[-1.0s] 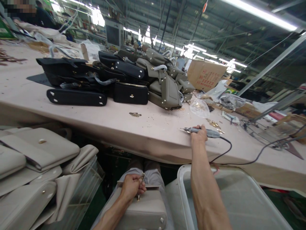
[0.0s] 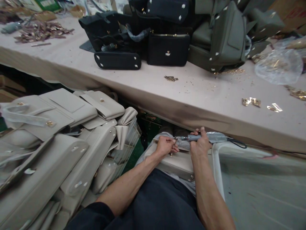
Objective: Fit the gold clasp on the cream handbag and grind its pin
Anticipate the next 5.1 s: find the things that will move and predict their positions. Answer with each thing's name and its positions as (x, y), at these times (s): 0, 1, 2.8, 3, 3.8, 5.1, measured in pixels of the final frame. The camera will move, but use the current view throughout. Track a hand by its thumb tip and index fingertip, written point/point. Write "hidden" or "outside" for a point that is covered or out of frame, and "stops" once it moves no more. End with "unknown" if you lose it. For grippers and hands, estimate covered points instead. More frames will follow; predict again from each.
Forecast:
right hand: (200, 127)/(202, 132) (200, 128)/(201, 132) (206, 130)/(206, 134) stops

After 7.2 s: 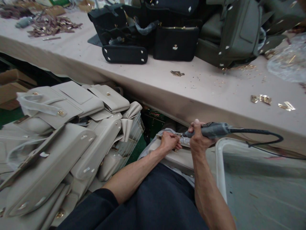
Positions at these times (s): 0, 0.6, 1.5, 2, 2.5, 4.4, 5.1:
grey corded rotary tool: (207, 130) (198, 128) (212, 126) (244, 134) (284, 110) (288, 97) (288, 97)
right hand: (197, 120)/(195, 125) (184, 121)/(187, 128) (192, 120)/(196, 125) (233, 122)/(235, 128) (283, 97)/(280, 103) (284, 86)/(288, 91) (284, 86)/(287, 91)

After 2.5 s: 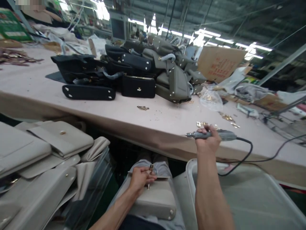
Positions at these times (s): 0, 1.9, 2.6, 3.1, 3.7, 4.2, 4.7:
grey corded rotary tool: (213, 135) (215, 123) (215, 123) (214, 124) (216, 124) (212, 144) (173, 162)
right hand: (209, 127)/(210, 130) (210, 117)/(213, 119) (210, 117)/(213, 120) (211, 117)/(213, 120) (213, 117)/(215, 120) (210, 134)/(208, 136) (164, 154)/(166, 157)

